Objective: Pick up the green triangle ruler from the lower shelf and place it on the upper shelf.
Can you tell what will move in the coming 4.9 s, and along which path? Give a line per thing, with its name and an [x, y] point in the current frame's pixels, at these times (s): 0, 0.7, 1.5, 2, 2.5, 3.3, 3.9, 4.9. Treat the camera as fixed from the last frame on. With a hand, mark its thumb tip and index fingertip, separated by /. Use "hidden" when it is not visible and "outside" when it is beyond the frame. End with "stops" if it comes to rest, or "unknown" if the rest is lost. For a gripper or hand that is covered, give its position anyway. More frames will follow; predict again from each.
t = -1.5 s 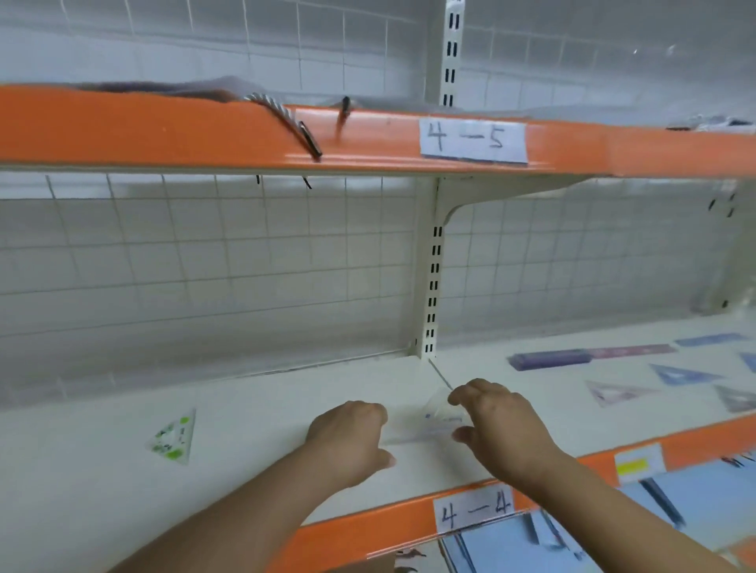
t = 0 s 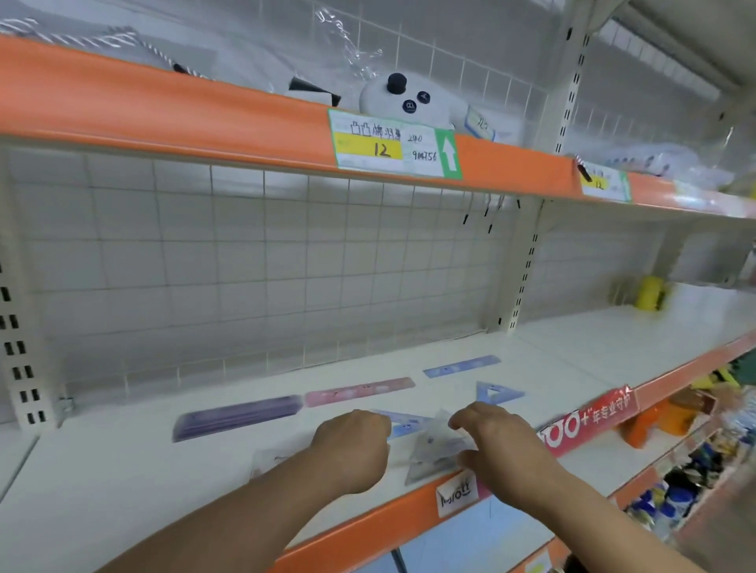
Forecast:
clear triangle ruler: [438, 441] [423, 458] hidden hidden hidden hidden hidden hidden
left hand: [382, 433]/[383, 431] [386, 436]/[375, 427] [298, 494]/[279, 484] outside unknown
right hand: [456, 447]/[441, 413] [444, 460]/[427, 435] [343, 467]/[336, 460] outside unknown

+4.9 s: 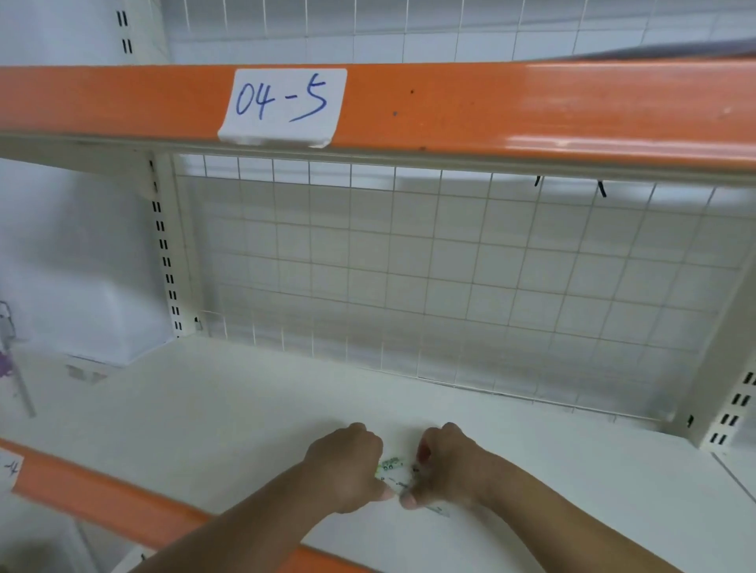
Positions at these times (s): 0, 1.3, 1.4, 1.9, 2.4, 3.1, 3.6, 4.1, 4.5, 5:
green patterned triangle ruler: [398, 475] [413, 430] [426, 436] [556, 490] outside outside outside outside outside outside
left hand: [393, 484]/[376, 450] [373, 425]/[387, 436] [386, 430]/[401, 441] [521, 523]/[494, 419] outside unknown
right hand: [400, 499]/[418, 471] [418, 449]/[421, 413] [431, 452]/[433, 424] [567, 507]/[574, 453] outside unknown

